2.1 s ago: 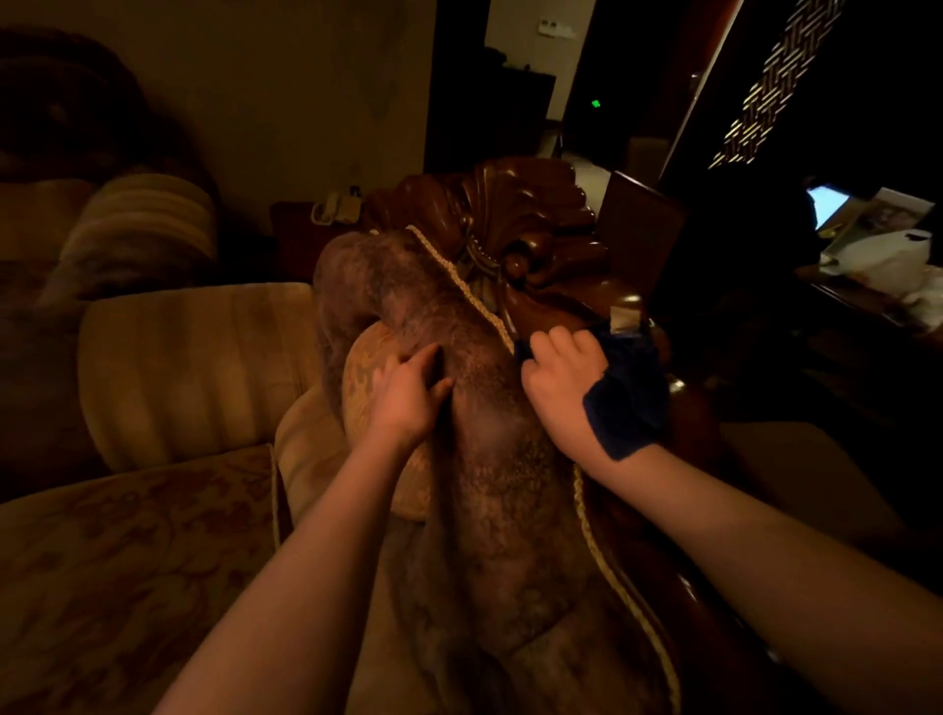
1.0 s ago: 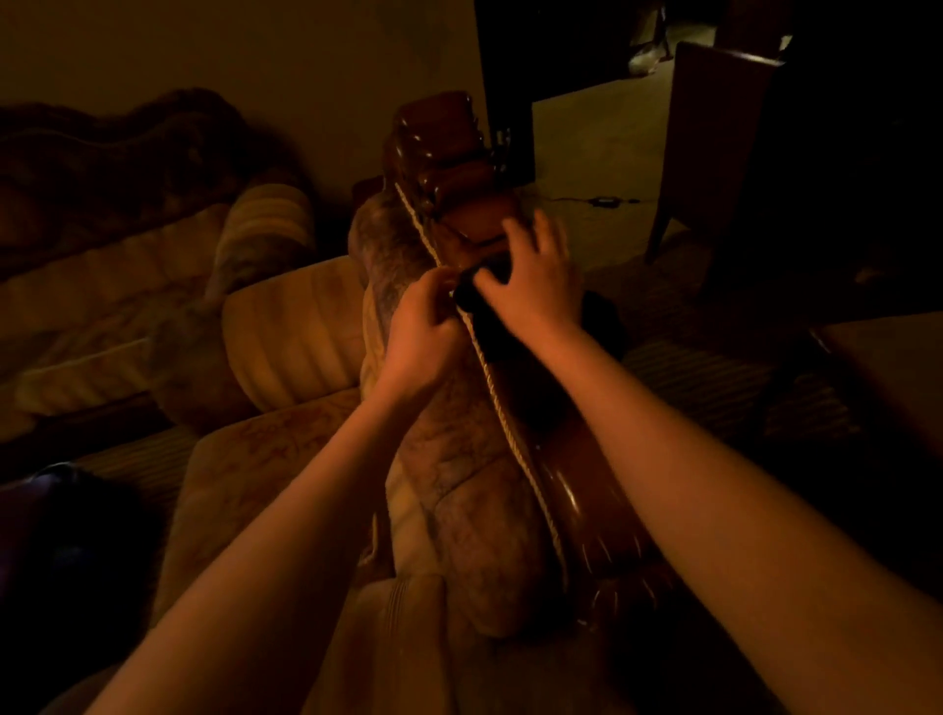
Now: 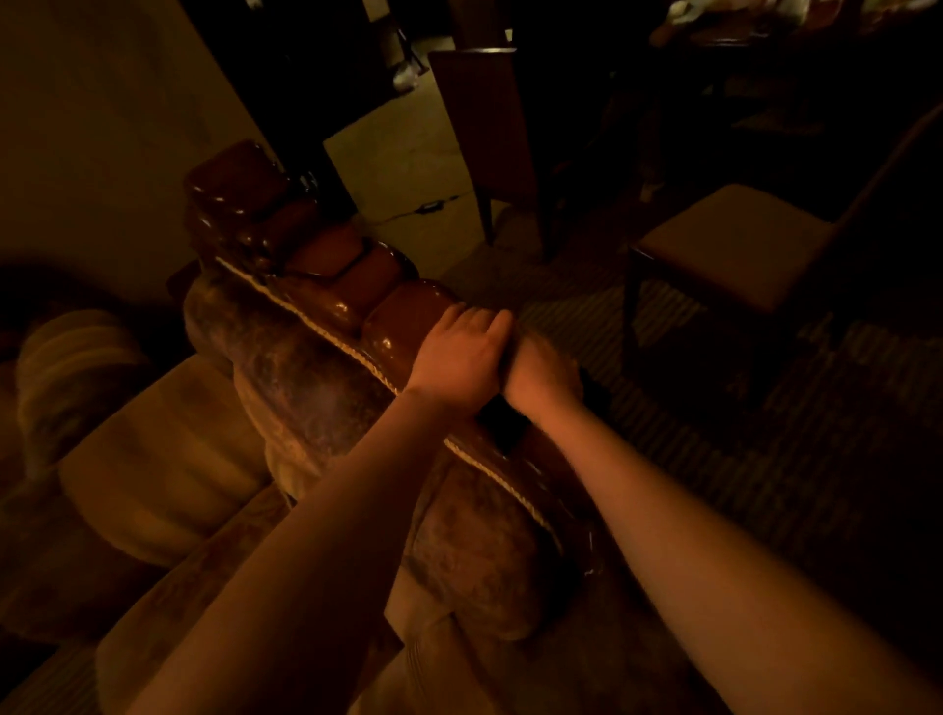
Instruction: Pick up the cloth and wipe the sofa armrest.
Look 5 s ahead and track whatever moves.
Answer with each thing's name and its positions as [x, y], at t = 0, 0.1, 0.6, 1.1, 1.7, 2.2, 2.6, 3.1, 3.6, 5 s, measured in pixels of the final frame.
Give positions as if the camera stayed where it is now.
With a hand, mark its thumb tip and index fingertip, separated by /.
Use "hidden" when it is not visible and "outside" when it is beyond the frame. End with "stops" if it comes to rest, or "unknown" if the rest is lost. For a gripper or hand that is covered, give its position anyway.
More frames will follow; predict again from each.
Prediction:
dark blue cloth: [502, 423] [527, 383] [539, 402] [602, 396] [590, 404] [532, 408] [604, 448] [556, 481] [597, 406] [594, 520]
left hand: [498, 353]/[501, 327] [504, 351]/[504, 329] [512, 375]/[485, 368] [516, 361]/[500, 349] [519, 359]/[510, 338] [520, 352]/[516, 334] [533, 382]/[538, 373] [538, 384]/[543, 380] [529, 372]/[534, 325] [544, 386]/[536, 405]
right hand: [504, 346]/[500, 338] [520, 353]/[517, 355] [526, 354]/[520, 367] [587, 377]/[577, 389] [583, 355]/[578, 377] [543, 415]/[559, 381] [613, 459]/[645, 424] [555, 500]/[592, 456] [575, 354]/[564, 366] [576, 534]/[612, 516]

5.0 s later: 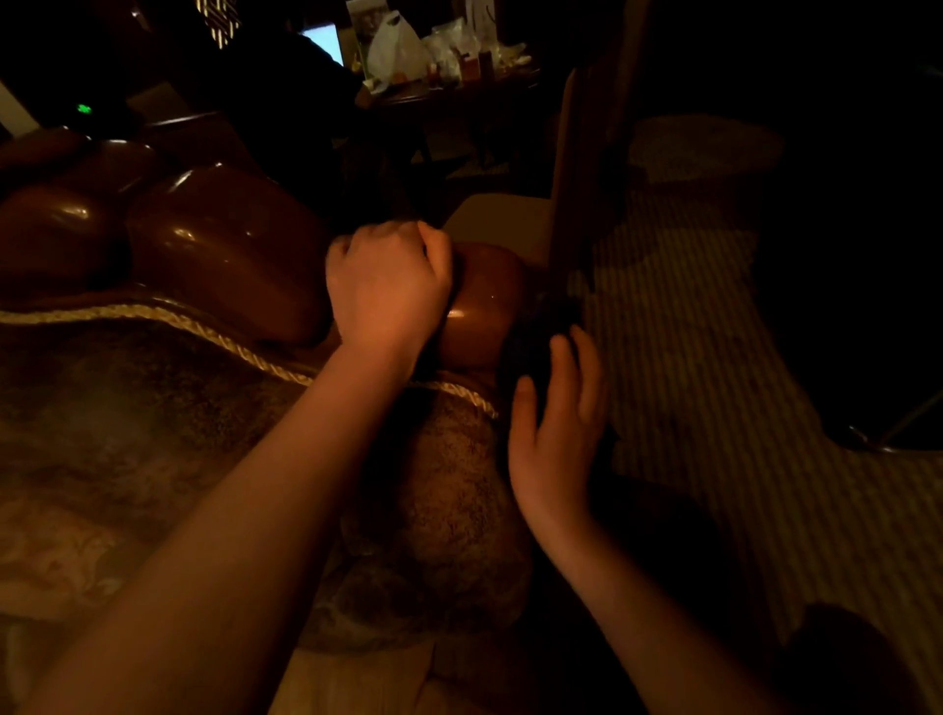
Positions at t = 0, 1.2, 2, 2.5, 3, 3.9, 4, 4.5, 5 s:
dark blue cloth: [539, 346] [576, 417] [601, 411] [602, 413] [602, 414] [579, 444] stops
left hand: [421, 213]/[419, 261] [522, 251]/[499, 283] [527, 268]/[495, 264] [528, 266]/[504, 267] stops
right hand: [530, 373]/[553, 329] [538, 441]/[606, 386] [582, 339]/[576, 358] unknown

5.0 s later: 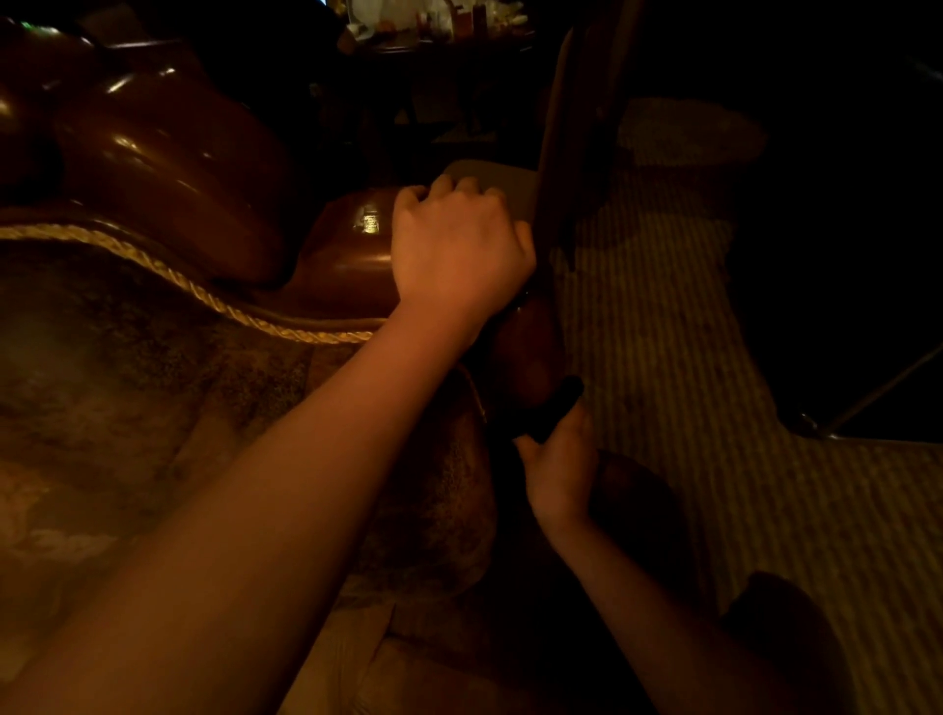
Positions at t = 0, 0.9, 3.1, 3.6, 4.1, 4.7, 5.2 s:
dark blue cloth: [551, 411] [551, 335] [585, 259] [574, 398] [575, 399] [470, 269] [347, 223]
left hand: [506, 211]/[481, 214] [540, 242]/[504, 239] [540, 199]/[557, 179] [510, 182]/[503, 178] [518, 176]/[508, 180] [366, 139]/[372, 94] [281, 140]/[330, 104]
right hand: [510, 432]/[569, 386] [561, 293]/[542, 294] [547, 245]/[530, 245] [555, 328]/[548, 338] [555, 314]/[550, 330] [384, 177]/[397, 184] [348, 264]/[362, 205]

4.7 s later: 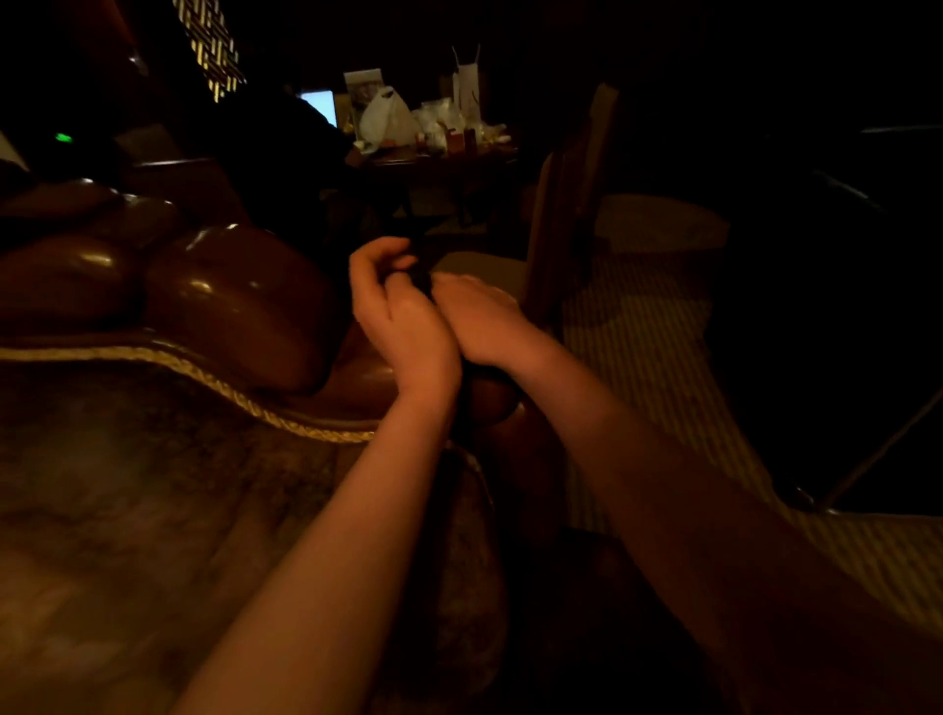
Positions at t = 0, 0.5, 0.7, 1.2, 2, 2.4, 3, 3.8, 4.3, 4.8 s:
dark blue cloth: [479, 372] [375, 338] [502, 386] [441, 350] [566, 538] [542, 376] [565, 453] [369, 331] [263, 355] [424, 393]
left hand: [398, 278]/[404, 245] [324, 275]/[366, 246] [355, 296]/[394, 269] [374, 272]/[410, 274] [495, 336]/[477, 339] [492, 333]/[475, 338] [491, 332]/[477, 334] [46, 199]/[95, 200] [94, 207]/[111, 191] [322, 249]/[310, 228]
right hand: [407, 300]/[415, 301] [376, 374]/[388, 322] [461, 441]/[428, 377] [393, 396]/[398, 335] [548, 641]/[516, 565] [542, 377]/[541, 337] [571, 428]/[571, 425] [205, 346]/[160, 264] [273, 396]/[262, 258] [380, 375]/[386, 305]

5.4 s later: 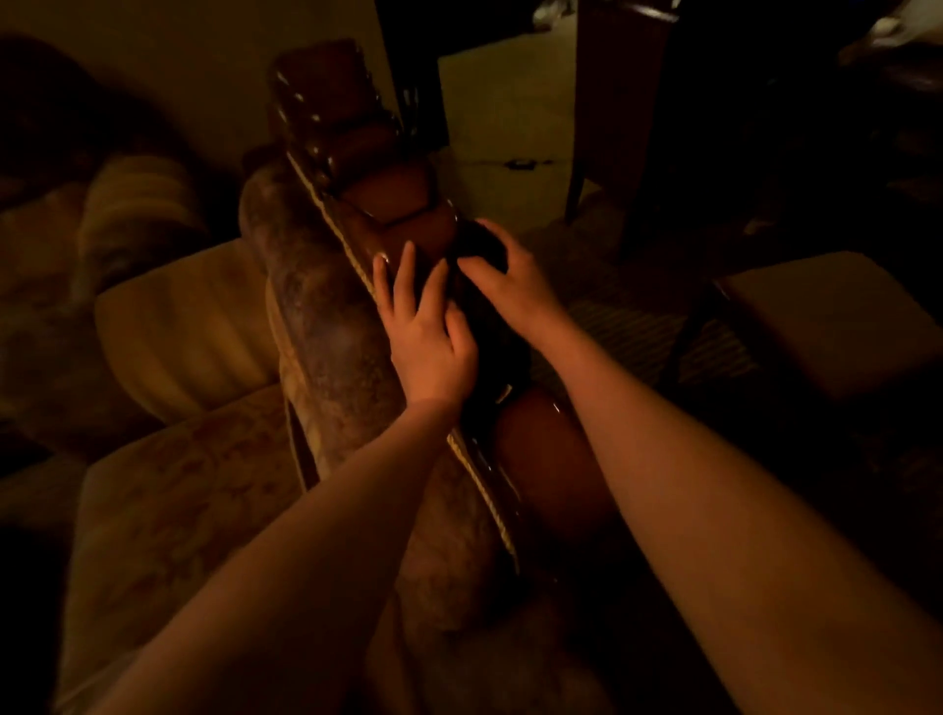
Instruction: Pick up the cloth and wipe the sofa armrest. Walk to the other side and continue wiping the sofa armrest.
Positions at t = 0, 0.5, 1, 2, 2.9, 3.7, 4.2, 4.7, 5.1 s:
dark blue cloth: [486, 317] [564, 421] [563, 658] hidden hidden hidden hidden hidden hidden
left hand: [449, 296]/[447, 266] [473, 347]/[442, 289] [487, 491]/[465, 478] unknown
right hand: [450, 259]/[465, 238] [596, 412]/[594, 412] [549, 583]/[563, 576] outside unknown

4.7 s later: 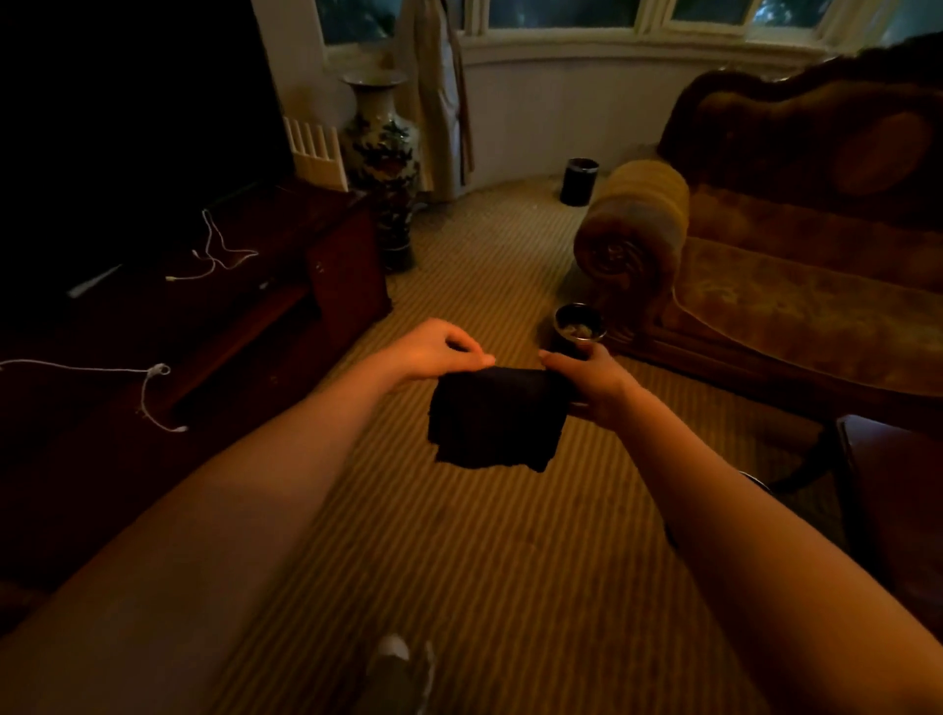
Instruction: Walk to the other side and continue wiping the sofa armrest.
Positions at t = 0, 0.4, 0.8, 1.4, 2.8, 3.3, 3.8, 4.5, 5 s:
dark blue cloth: [498, 417] [470, 320] [492, 251] [540, 178] [587, 90] [601, 79] [613, 68] [666, 73] [701, 81]
left hand: [491, 358]/[485, 353] [458, 294]/[443, 297] [506, 222]/[508, 226] [536, 142]/[546, 169] [567, 78]/[568, 85] [582, 66]/[582, 72] [605, 68]/[605, 75] [671, 67]/[667, 81] [703, 80]/[705, 85]
right hand: [535, 353]/[566, 347] [500, 311]/[501, 310] [524, 244]/[531, 270] [556, 164]/[526, 170] [599, 77]/[592, 80] unknown

